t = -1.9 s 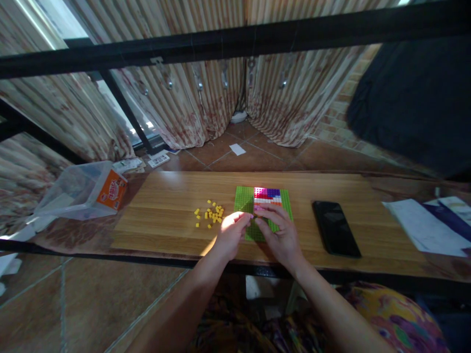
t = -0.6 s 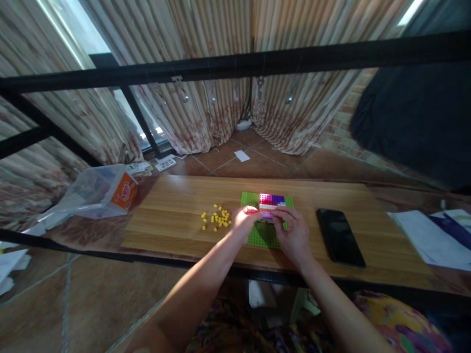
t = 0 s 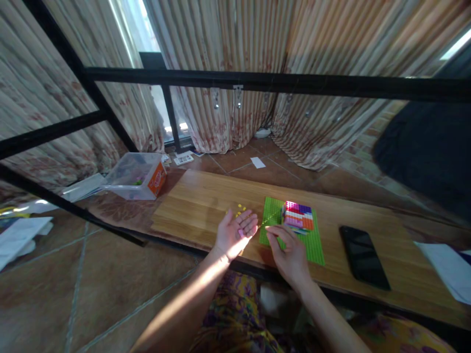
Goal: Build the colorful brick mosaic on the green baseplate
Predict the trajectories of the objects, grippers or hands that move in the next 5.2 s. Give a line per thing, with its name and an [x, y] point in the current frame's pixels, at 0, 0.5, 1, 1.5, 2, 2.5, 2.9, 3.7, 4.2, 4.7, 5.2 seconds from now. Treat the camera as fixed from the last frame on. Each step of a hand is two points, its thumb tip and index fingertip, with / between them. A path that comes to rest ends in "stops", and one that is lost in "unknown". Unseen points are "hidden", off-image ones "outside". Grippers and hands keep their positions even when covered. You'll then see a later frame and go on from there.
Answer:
small pink brick: [241, 232] [252, 242] [312, 227] [298, 205] [294, 202] [294, 201] [294, 200] hidden hidden hidden hidden
small pink brick: hidden hidden hidden hidden hidden hidden hidden hidden [305, 223] [303, 205] [296, 205]
left hand: [232, 209]/[250, 213] [248, 221]/[261, 225] [268, 257]/[273, 265] [279, 274]/[278, 283] [280, 276]/[281, 288] [279, 276]/[279, 288] [280, 277]/[280, 286] [256, 225]/[279, 231] [251, 225]/[256, 226] [233, 219]/[232, 218] [233, 218]/[233, 218]
right hand: [270, 234]/[265, 231] [256, 247]/[249, 244] [315, 230]/[310, 228] [302, 206]/[295, 204] [298, 203]/[293, 206] [298, 203]/[289, 198] [297, 202]/[288, 199] [268, 255]/[261, 249] [306, 226]/[300, 224] [300, 205]/[302, 211] [297, 204]/[298, 209]

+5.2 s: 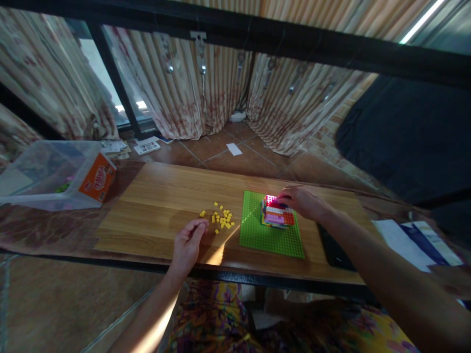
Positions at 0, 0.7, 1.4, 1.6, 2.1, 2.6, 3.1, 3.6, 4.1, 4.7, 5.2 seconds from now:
bunch of small yellow bricks: [221, 218] [221, 218] [221, 218] [221, 218] [216, 220] [209, 221] [200, 222] [191, 224] [207, 227] [223, 225] [211, 231]
left hand: [207, 225]/[208, 223] [208, 227]/[208, 224] [207, 227]/[207, 223] [200, 225]/[201, 220] [205, 222]/[208, 214] [203, 224]/[207, 220] [208, 228]/[209, 230] [194, 217]/[196, 219] [204, 215]/[211, 216] [219, 212]/[225, 209] unknown
right hand: [277, 198]/[278, 204] [278, 200]/[277, 201] [278, 200]/[278, 200] [289, 202]/[286, 200] [210, 235]/[222, 205] [209, 224]/[207, 219] [211, 221]/[214, 221] [211, 217]/[215, 218] [240, 189]/[241, 203] [219, 205]/[221, 208] unknown

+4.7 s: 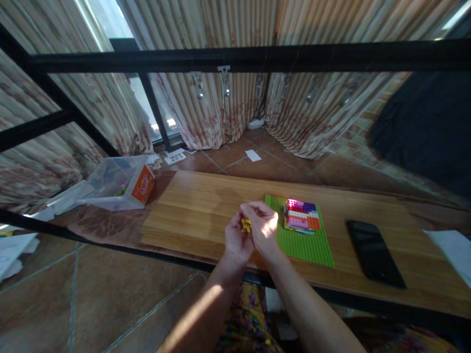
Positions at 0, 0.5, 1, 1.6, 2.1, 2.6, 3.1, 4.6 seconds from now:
bunch of small yellow bricks: [246, 226] [235, 232] [224, 238] [230, 239] [234, 228] [239, 239] [243, 223] hidden
small yellow brick: hidden hidden hidden hidden hidden hidden [267, 216] [325, 204]

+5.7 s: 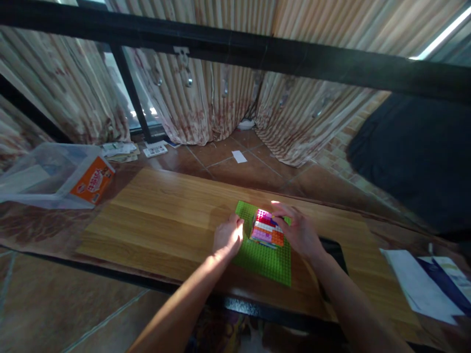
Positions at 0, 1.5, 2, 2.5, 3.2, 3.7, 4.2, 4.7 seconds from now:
bunch of small yellow bricks: hidden [276, 247] [267, 251] [228, 241] [231, 241] [231, 242] [230, 242] [224, 247]
small yellow brick: hidden [281, 241] [282, 230] [277, 214] stops
left hand: [241, 221]/[241, 226] [286, 230]/[279, 242] [276, 232]/[275, 242] [235, 228]/[234, 230] [235, 228]/[236, 231] [237, 228]/[236, 231] [237, 229]/[237, 232] [230, 229]/[237, 232]
right hand: [275, 216]/[272, 203] [285, 245]/[276, 236] [288, 231]/[280, 230] [282, 217]/[274, 212] [280, 217]/[275, 205] [281, 213]/[277, 205] [274, 212]/[274, 204] [282, 211]/[281, 204]

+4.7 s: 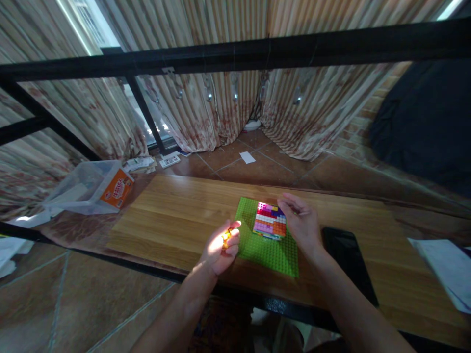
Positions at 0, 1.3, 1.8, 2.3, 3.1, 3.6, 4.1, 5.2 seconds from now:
bunch of small yellow bricks: [226, 239] [240, 238] [225, 239] [222, 239] [223, 239] [223, 238] [224, 239] [241, 242]
small yellow brick: hidden hidden [289, 205] [279, 209] [283, 207] [280, 209] [279, 209] hidden
left hand: [231, 223]/[238, 225] [236, 221]/[248, 217] [228, 226]/[235, 226] [226, 225]/[232, 229] [226, 225]/[232, 230] [226, 225]/[232, 230] [225, 225]/[231, 228] [237, 224]/[249, 222]
right hand: [281, 202]/[281, 195] [250, 237]/[249, 242] [290, 207]/[284, 206] [284, 210]/[279, 211] [286, 209]/[281, 208] [282, 210]/[281, 208] [280, 211]/[280, 209] [253, 232]/[246, 236]

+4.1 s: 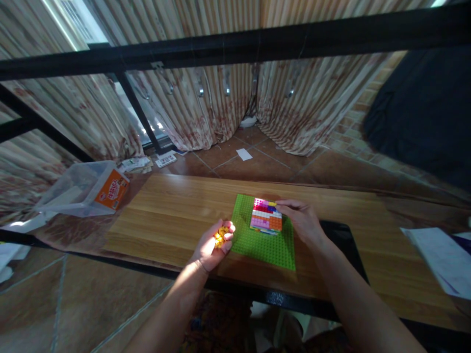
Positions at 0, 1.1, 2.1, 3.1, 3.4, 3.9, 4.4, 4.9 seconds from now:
bunch of small yellow bricks: [221, 236] [237, 239] [222, 238] [223, 237] [223, 237] [234, 234] [242, 235] [231, 241]
small yellow brick: hidden hidden hidden hidden hidden hidden [249, 228] [293, 201]
left hand: [222, 222]/[228, 225] [233, 221]/[245, 218] [219, 223]/[229, 221] [220, 222]/[230, 221] [221, 223]/[231, 221] [228, 219]/[243, 214] [234, 218]/[252, 211] [231, 222]/[244, 222]
right hand: [276, 205]/[276, 204] [249, 228]/[242, 232] [283, 204]/[278, 207] [279, 205]/[277, 206] [278, 205]/[276, 206] [284, 203]/[279, 201] [254, 230]/[247, 232] [295, 201]/[291, 203]

